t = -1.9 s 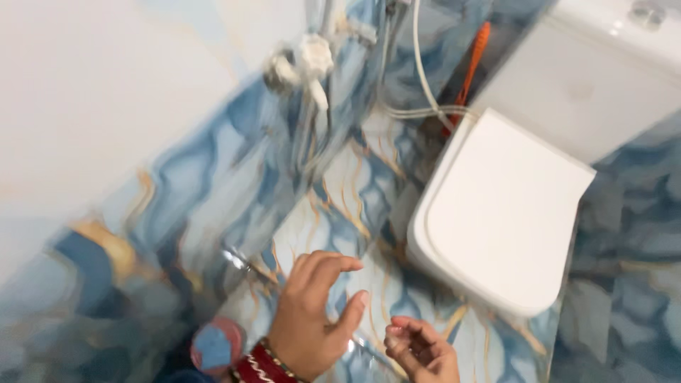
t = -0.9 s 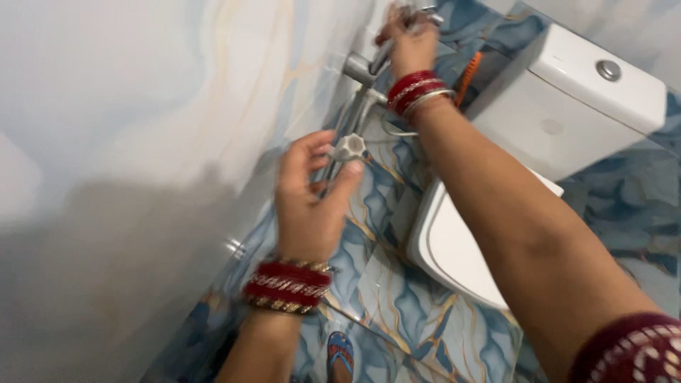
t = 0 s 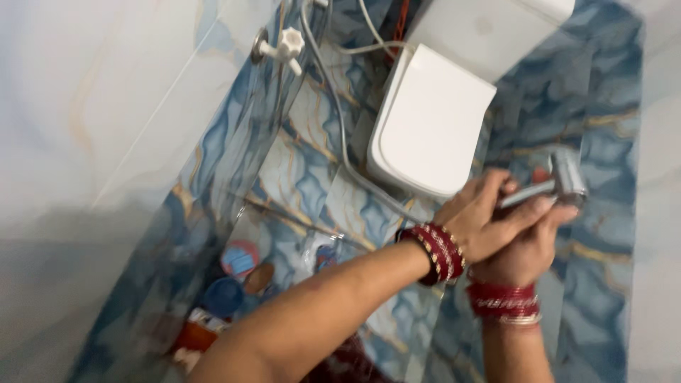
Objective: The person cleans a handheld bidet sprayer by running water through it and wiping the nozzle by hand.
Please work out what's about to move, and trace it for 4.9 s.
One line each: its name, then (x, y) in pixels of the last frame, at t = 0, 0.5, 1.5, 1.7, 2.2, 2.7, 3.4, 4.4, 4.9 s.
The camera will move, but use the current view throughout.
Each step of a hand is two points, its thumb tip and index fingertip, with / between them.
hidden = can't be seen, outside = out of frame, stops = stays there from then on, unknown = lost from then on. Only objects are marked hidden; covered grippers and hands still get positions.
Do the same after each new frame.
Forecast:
chrome handheld bidet sprayer: (551, 185) (593, 226) (667, 149) (665, 140) outside outside outside (680, 223) (549, 250)
left hand: (543, 208)/(506, 186) (554, 253)/(537, 201) (605, 166)/(609, 119) (635, 154)/(632, 118) (618, 168)/(610, 132) (617, 169)/(607, 134) (624, 145)/(612, 106) (605, 238)/(610, 209) (502, 264)/(501, 241)
right hand: (572, 208)/(532, 172) (570, 239)/(534, 210) (675, 150)/(628, 141) outside/(653, 124) outside/(650, 124) outside/(654, 125) outside/(654, 92) (664, 229)/(636, 205) (533, 252)/(521, 237)

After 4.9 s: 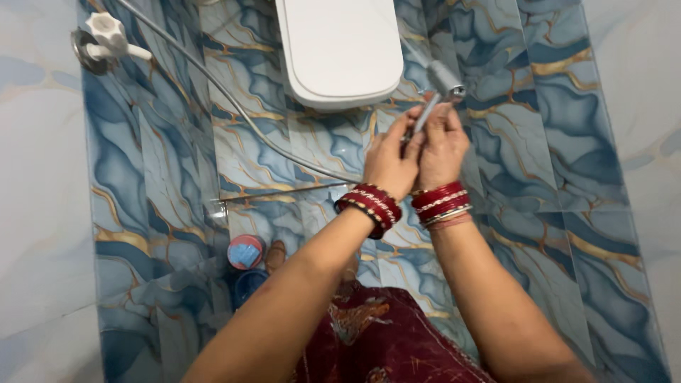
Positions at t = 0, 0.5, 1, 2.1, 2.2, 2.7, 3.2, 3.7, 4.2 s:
chrome handheld bidet sprayer: (437, 95) (373, 137) (409, 144) (497, 254) (493, 271) (434, 295) (415, 275) (373, 230) (372, 206)
left hand: (418, 135)/(410, 111) (365, 181)/(352, 157) (394, 185)/(384, 161) (470, 287)/(465, 259) (468, 302)/(464, 275) (421, 334)/(413, 306) (398, 313)/(395, 285) (358, 263)/(356, 241) (356, 237)/(351, 221)
right hand: (437, 105)/(426, 96) (375, 154)/(362, 144) (410, 162)/(396, 150) (500, 272)/(481, 255) (494, 287)/(476, 272) (431, 315)/(419, 298) (411, 293)/(401, 274) (368, 241)/(364, 240) (365, 220)/(361, 211)

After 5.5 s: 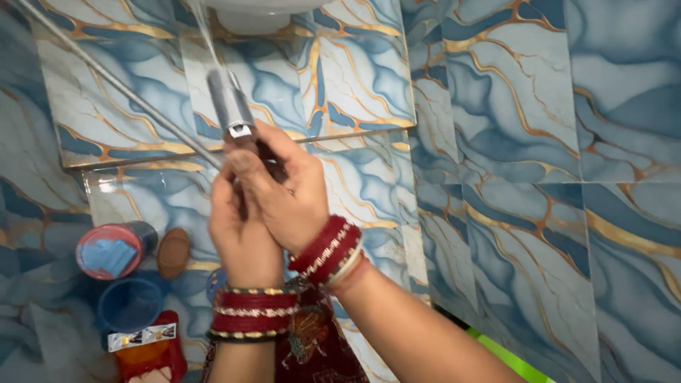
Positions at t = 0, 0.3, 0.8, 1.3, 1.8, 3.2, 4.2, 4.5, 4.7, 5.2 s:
chrome handheld bidet sprayer: (235, 117) (278, 142) (376, 145) (379, 150) (446, 145) (298, 211) (226, 191) (228, 182) (234, 178) (250, 163)
left hand: (252, 176)/(244, 152) (282, 191)/(272, 169) (351, 192)/(346, 162) (354, 208)/(342, 180) (405, 208)/(391, 162) (278, 257)/(276, 229) (234, 223)/(236, 208) (236, 217)/(237, 201) (240, 211)/(244, 197) (261, 196)/(265, 179)
right hand: (238, 157)/(235, 128) (275, 175)/(273, 154) (363, 174)/(358, 155) (374, 192)/(364, 164) (431, 184)/(413, 147) (288, 239)/(289, 226) (228, 212)/(230, 205) (231, 205)/(231, 199) (233, 201)/(234, 194) (250, 190)/(251, 174)

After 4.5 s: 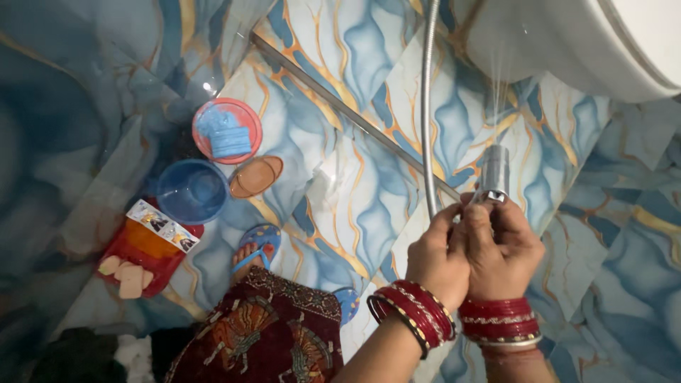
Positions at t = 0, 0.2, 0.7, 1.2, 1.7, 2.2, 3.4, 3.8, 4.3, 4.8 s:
chrome handheld bidet sprayer: (493, 183) (502, 184) (530, 184) (525, 167) (534, 166) (511, 163) (594, 244) (618, 274) (660, 338) (631, 363)
left hand: (462, 222)/(461, 205) (471, 219)/(471, 206) (505, 223)/(507, 207) (514, 209)/(513, 196) (526, 209)/(526, 194) (501, 194)/(516, 189) (565, 258)/(583, 257) (633, 292)/(601, 279) (653, 362)/(618, 319) outside/(611, 346)
right hand: (475, 207)/(474, 200) (485, 206)/(485, 198) (515, 210)/(522, 194) (517, 197)/(535, 176) (529, 195)/(548, 175) (510, 191)/(536, 170) (594, 271)/(617, 251) (595, 293)/(593, 273) (657, 358)/(632, 319) (628, 382)/(607, 343)

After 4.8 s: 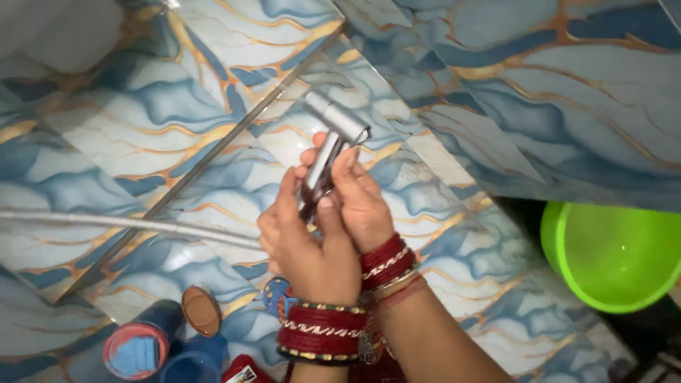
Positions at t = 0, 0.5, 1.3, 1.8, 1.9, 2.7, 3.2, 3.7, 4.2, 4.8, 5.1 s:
chrome handheld bidet sprayer: (331, 138) (333, 157) (347, 167) (364, 158) (361, 161) (341, 179) (334, 180) (323, 182) (320, 186) (312, 191) (311, 195)
left hand: (331, 199)/(293, 172) (337, 212)/(304, 186) (350, 217)/(321, 195) (363, 207)/(334, 183) (361, 209)/(333, 187) (347, 227)/(316, 208) (341, 228)/(308, 209) (336, 229)/(302, 209) (330, 237)/(297, 216) (323, 241)/(286, 220) (320, 247)/(287, 223)
right hand: (351, 151)/(319, 140) (350, 166)/(317, 160) (364, 172)/(335, 168) (381, 164)/(349, 160) (377, 167)/(346, 163) (357, 188)/(328, 184) (347, 189)/(320, 185) (339, 191)/(311, 187) (336, 198)/(306, 193) (326, 203)/(297, 195) (327, 208)/(298, 198)

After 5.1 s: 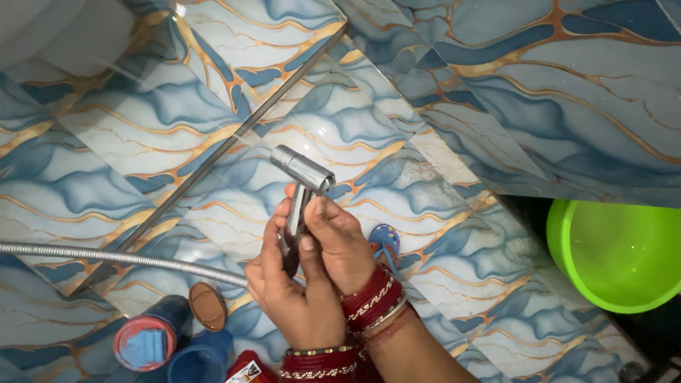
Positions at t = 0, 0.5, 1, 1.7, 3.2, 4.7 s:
chrome handheld bidet sprayer: (300, 189) (285, 186) (320, 169) (377, 123) outside outside
left hand: (309, 239)/(276, 216) (295, 244)/(260, 213) (321, 226)/(284, 199) (373, 180)/(338, 150) outside outside
right hand: (315, 201)/(289, 193) (304, 202)/(272, 191) (338, 183)/(307, 172) (395, 137)/(360, 128) outside outside

